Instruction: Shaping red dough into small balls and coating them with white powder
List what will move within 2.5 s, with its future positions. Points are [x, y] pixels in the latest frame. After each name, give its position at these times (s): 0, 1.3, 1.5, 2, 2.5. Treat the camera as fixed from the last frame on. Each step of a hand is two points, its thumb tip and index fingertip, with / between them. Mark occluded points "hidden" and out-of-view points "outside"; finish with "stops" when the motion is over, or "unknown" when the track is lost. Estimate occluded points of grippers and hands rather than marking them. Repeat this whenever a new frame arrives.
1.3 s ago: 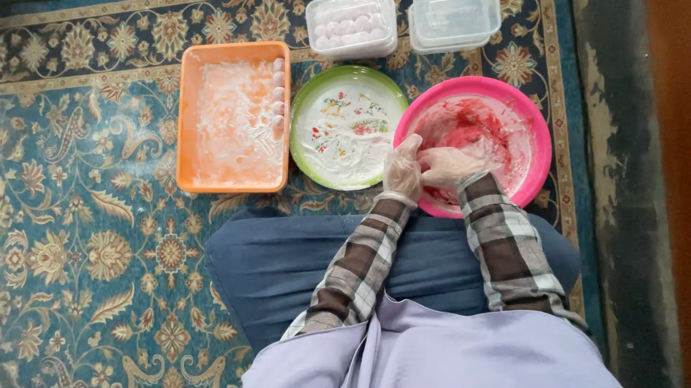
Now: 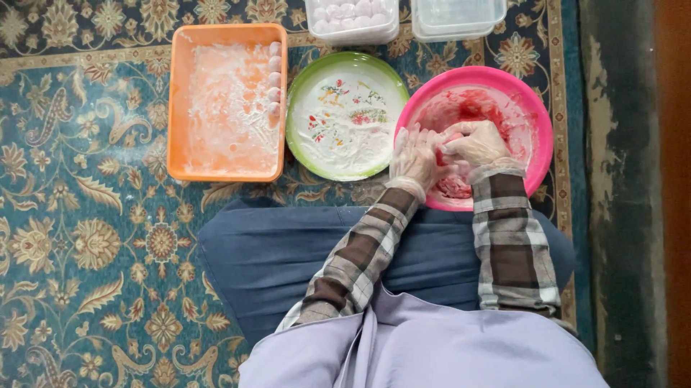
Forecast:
small piece of red dough: [441, 157] [451, 132] [446, 130] [440, 119] [421, 141]
left hand: [451, 167]/[434, 130] [445, 131]/[442, 128] [459, 135]/[452, 128] [446, 123]/[441, 111] [427, 146]/[425, 137]
right hand: [443, 154]/[440, 138] [464, 124]/[454, 117] [455, 132]/[446, 113] [441, 155]/[443, 113] [415, 146]/[409, 130]

